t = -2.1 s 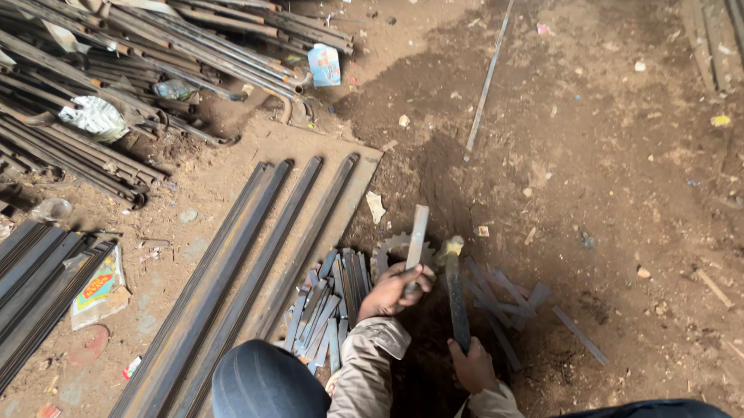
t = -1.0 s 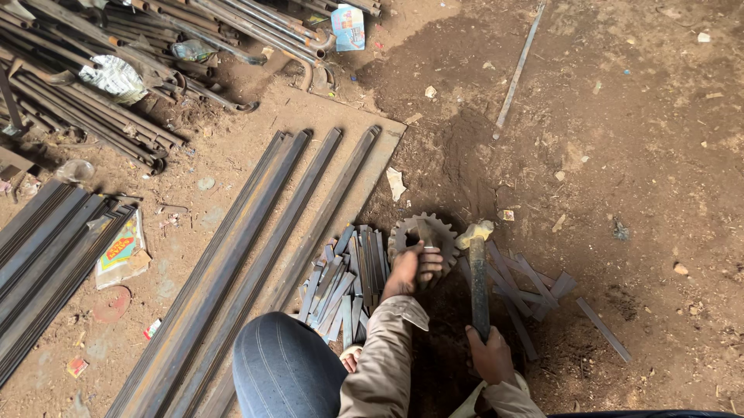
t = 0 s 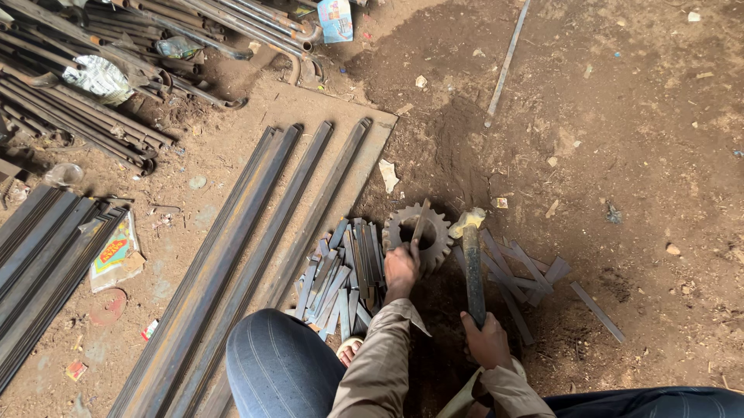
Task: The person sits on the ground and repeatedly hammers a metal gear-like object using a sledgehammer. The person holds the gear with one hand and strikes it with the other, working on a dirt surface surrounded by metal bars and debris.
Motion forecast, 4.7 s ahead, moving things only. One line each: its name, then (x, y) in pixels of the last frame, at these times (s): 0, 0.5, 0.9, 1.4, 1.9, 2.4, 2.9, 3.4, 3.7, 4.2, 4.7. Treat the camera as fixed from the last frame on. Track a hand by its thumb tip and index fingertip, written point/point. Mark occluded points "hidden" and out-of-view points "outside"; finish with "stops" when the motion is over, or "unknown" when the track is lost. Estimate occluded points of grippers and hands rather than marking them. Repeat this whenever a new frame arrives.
ball-peen hammer: (473, 273) (474, 272) (473, 275) (577, 283) (468, 262) (465, 267) (467, 269) (466, 273) (462, 275) (517, 260) (468, 268)
left hand: (414, 241)/(411, 251) (419, 224)/(426, 238) (418, 259)/(413, 262) (422, 263)/(417, 272) (419, 270)/(412, 277) (409, 233)/(423, 239) (415, 239)/(420, 249) (412, 254)/(400, 262) (411, 269)/(406, 273) (421, 275)/(416, 276) (418, 271)/(412, 275)
right hand: (463, 313)/(473, 329) (463, 314)/(473, 327) (462, 318)/(472, 332) (488, 305)/(511, 286) (470, 310)/(479, 307) (466, 316)/(480, 288) (465, 316)/(483, 288) (460, 323)/(477, 302) (459, 320)/(476, 305) (475, 312)/(495, 282) (472, 313)/(483, 306)

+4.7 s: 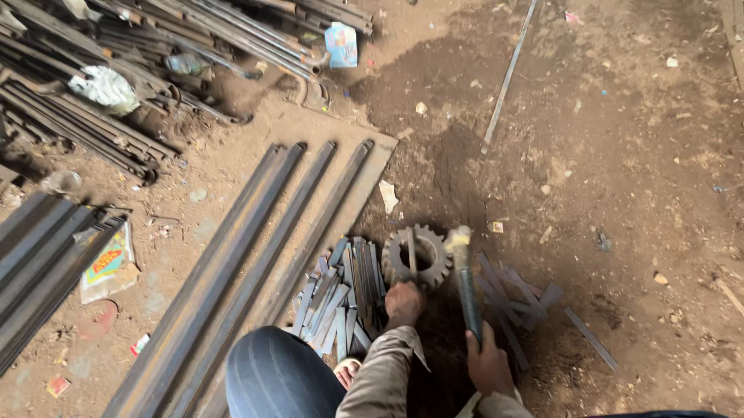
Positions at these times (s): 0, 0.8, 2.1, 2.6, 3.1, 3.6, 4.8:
ball-peen hammer: (466, 287) (465, 297) (493, 235) (464, 278) (464, 294) (462, 296) (459, 278)
left hand: (415, 287)/(409, 291) (419, 252)/(426, 263) (414, 273)/(408, 278) (417, 279)/(412, 281) (410, 246)/(421, 257) (415, 280)/(402, 282) (412, 284)/(403, 286)
right hand: (470, 331)/(480, 325) (461, 345)/(475, 343) (469, 301)/(484, 297) (466, 325)/(476, 337) (462, 349)/(478, 353) (463, 356)/(477, 358) (459, 329)/(473, 335)

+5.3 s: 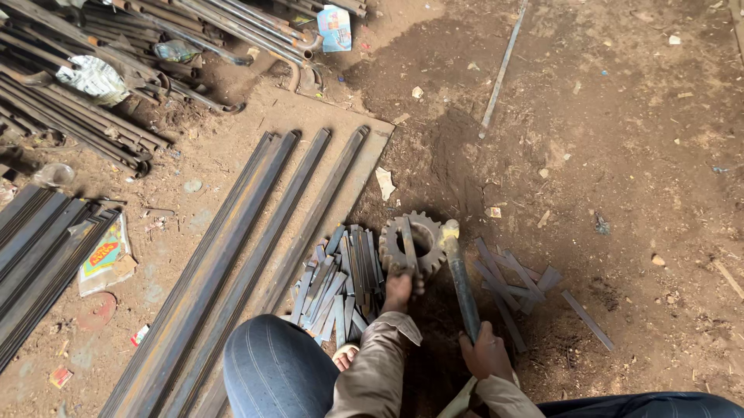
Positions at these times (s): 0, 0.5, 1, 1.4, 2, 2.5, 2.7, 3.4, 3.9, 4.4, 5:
ball-peen hammer: (460, 282) (464, 282) (476, 239) (435, 255) (418, 265) (456, 280) (461, 281) (466, 290) stops
short flat metal strip: (409, 245) (400, 241) (393, 256) (398, 257) (393, 263) (389, 227) (402, 179) (427, 244) (426, 246) (407, 245) (406, 244)
left hand: (413, 265)/(422, 276) (398, 246)/(407, 256) (396, 271)/(402, 287) (401, 268)/(388, 288) (396, 274)/(391, 288) (391, 241)/(392, 237) (373, 214)/(391, 215) (442, 274)/(407, 281) (421, 277)/(424, 256) (406, 256)/(411, 252) (406, 237)/(416, 238)
right hand: (461, 336)/(476, 341) (464, 336)/(479, 334) (451, 309)/(464, 298) (440, 311)/(447, 311) (426, 310)/(434, 314) (459, 331)/(470, 340) (462, 331)/(473, 341) (474, 357)/(466, 344) (465, 356)/(478, 352) (459, 352)/(473, 345) (460, 348)/(475, 349)

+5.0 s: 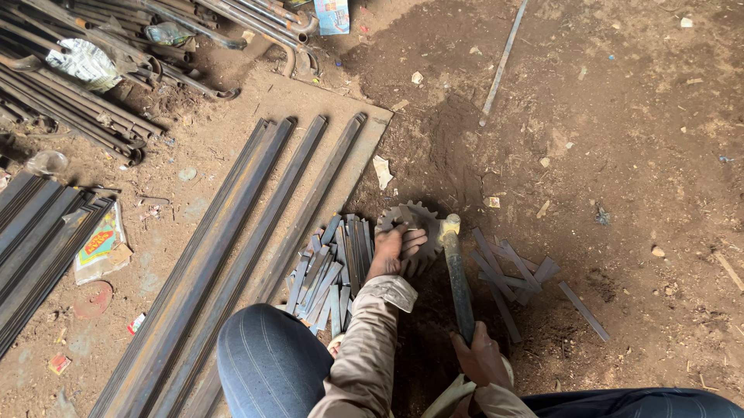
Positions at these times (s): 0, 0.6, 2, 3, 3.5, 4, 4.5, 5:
ball-peen hammer: (457, 280) (457, 280) (456, 284) (466, 275) (449, 281) (458, 272) (449, 257) (460, 273)
short flat metal strip: (402, 232) (403, 225) (419, 230) (414, 232) (407, 231) (412, 225) (417, 238) (411, 232)
left hand: (403, 224)/(413, 225) (409, 245)/(388, 236) (427, 237)/(427, 245) (410, 251)/(402, 261) (408, 219)/(417, 235) (413, 249)/(409, 264) (420, 265)/(414, 269) (411, 251)/(414, 266)
right hand: (455, 336)/(470, 337) (453, 333)/(469, 335) (452, 338)/(467, 334) (456, 320)/(468, 319) (449, 334)/(463, 332) (452, 327)/(460, 331) (454, 306)/(461, 309) (460, 320)/(471, 329)

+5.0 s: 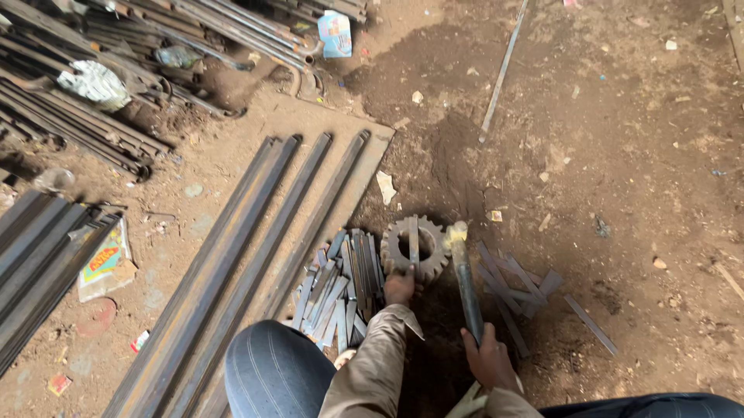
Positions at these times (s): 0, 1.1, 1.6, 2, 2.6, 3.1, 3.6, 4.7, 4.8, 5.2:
ball-peen hammer: (465, 284) (468, 289) (467, 269) (454, 280) (458, 268) (465, 291) (458, 296) (454, 301) (455, 298) (448, 293)
short flat metal strip: (414, 244) (424, 241) (421, 240) (415, 245) (414, 241) (459, 206) (497, 276) stops
left hand: (415, 262)/(418, 278) (424, 247)/(422, 258) (410, 266)/(407, 274) (409, 266)/(405, 277) (407, 267)/(403, 273) (459, 243)/(460, 236) (360, 289)/(360, 293) (360, 280)/(360, 283) (358, 279)/(360, 285) (361, 271)/(356, 271)
right hand: (465, 332)/(476, 341) (460, 339)/(475, 343) (463, 330)/(471, 320) (456, 332)/(462, 323) (461, 321)/(470, 314) (466, 334)/(479, 341) (455, 352)/(470, 355) (442, 357)/(465, 351) (443, 358)/(469, 350) (449, 351)/(439, 338)

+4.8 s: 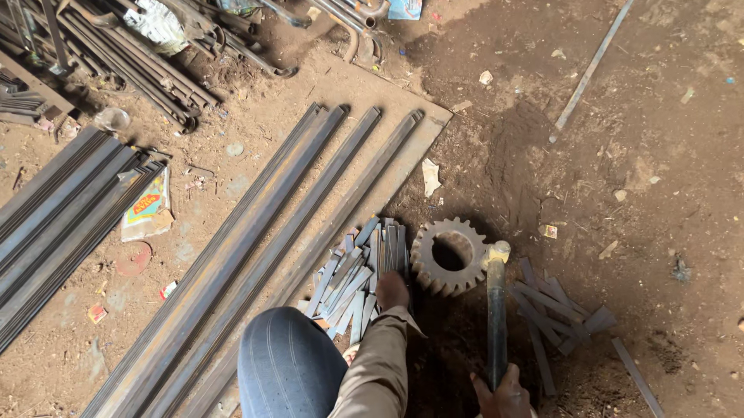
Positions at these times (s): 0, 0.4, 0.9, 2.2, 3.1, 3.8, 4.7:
ball-peen hammer: (496, 315) (490, 309) (497, 297) (510, 313) (495, 314) (511, 285) (516, 318)
short flat metal strip: hidden (386, 246) (437, 238) (458, 246) (464, 260) (460, 257) (438, 266)
left hand: (394, 275)/(394, 280) (398, 267)/(392, 266) (436, 257)/(430, 245) (453, 250)/(464, 263) (468, 287)/(441, 272) (465, 284)/(435, 275) (432, 274)/(424, 286)
right hand: (472, 377)/(503, 375) (481, 372)/(471, 355) (486, 364)/(503, 352) (492, 373)/(513, 379) (485, 376)/(494, 375) (495, 361)/(502, 351) (503, 380)/(516, 393)

